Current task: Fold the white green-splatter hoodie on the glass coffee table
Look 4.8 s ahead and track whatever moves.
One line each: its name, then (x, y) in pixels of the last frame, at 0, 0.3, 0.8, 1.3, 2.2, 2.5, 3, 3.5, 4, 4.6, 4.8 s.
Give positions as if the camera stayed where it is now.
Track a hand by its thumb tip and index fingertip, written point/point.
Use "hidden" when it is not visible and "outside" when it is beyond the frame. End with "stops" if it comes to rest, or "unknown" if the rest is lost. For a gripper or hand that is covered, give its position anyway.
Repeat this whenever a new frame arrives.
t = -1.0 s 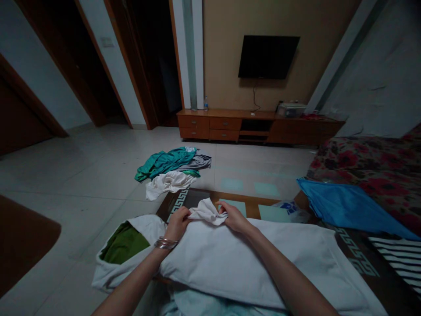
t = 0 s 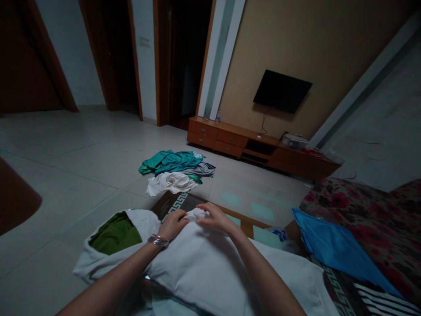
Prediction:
white hoodie with green-lined hood: (207, 262) (202, 255) (203, 253) (213, 256) (224, 255) (224, 256) (222, 253) (234, 255) (234, 253) (240, 253) (242, 254)
left hand: (189, 219)/(187, 221) (187, 217)/(187, 219) (185, 210)/(185, 214) unknown
right hand: (200, 220)/(197, 209) (208, 206)/(206, 205) (210, 199)/(212, 201) (219, 221)/(224, 219) (231, 219)/(229, 216) (231, 217)/(232, 213) (232, 211)/(234, 208) (299, 248)/(290, 240) (320, 275)/(323, 265) (307, 284)/(306, 267) (311, 282)/(310, 267)

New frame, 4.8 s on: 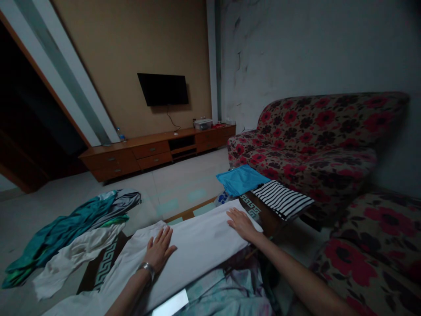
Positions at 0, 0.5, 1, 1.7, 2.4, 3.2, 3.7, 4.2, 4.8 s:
white hoodie with green-lined hood: (184, 250) (174, 252) (167, 265) (160, 276) (158, 278) (166, 279) (166, 282) (174, 275) (173, 278)
left hand: (175, 244)/(173, 230) (211, 244)/(209, 227) (204, 252)/(203, 241) (139, 288)/(140, 268) (136, 290)/(141, 271) (122, 293)/(133, 277) (123, 294)/(130, 289) outside outside
right hand: (228, 222)/(226, 213) (214, 228)/(210, 219) (225, 220)/(223, 214) (151, 244)/(153, 232) (148, 247)/(146, 245) (171, 249)/(158, 249) (158, 263)/(148, 270) (120, 306)/(113, 312) outside

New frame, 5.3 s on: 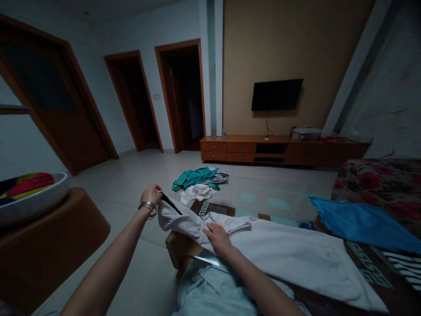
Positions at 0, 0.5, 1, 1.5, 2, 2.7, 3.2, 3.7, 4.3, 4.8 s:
white hoodie with green-lined hood: (253, 244) (252, 244) (251, 243) (251, 242) (251, 242) (251, 242) (255, 242) (275, 247) stops
left hand: (163, 196)/(164, 193) (170, 211)/(167, 215) (157, 213)/(157, 210) (154, 226)/(153, 225) (160, 218)/(156, 222) (160, 221)/(155, 224) unknown
right hand: (207, 237)/(202, 231) (208, 237)/(203, 231) (208, 237)/(202, 231) (208, 238)/(203, 232) (208, 238)/(203, 232) (208, 237)/(203, 231) (209, 236)/(204, 231) (266, 243)/(261, 236) (257, 242)/(256, 224) (245, 247)/(241, 246)

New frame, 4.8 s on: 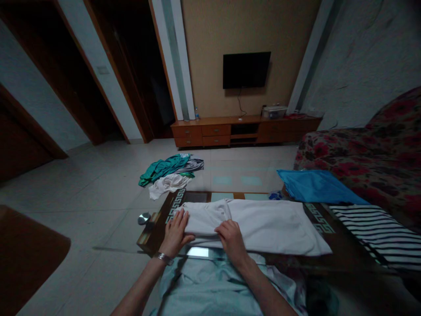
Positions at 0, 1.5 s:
left hand: (190, 230)/(188, 213) (195, 224)/(188, 210)
right hand: (217, 235)/(213, 234) (217, 218)/(218, 206)

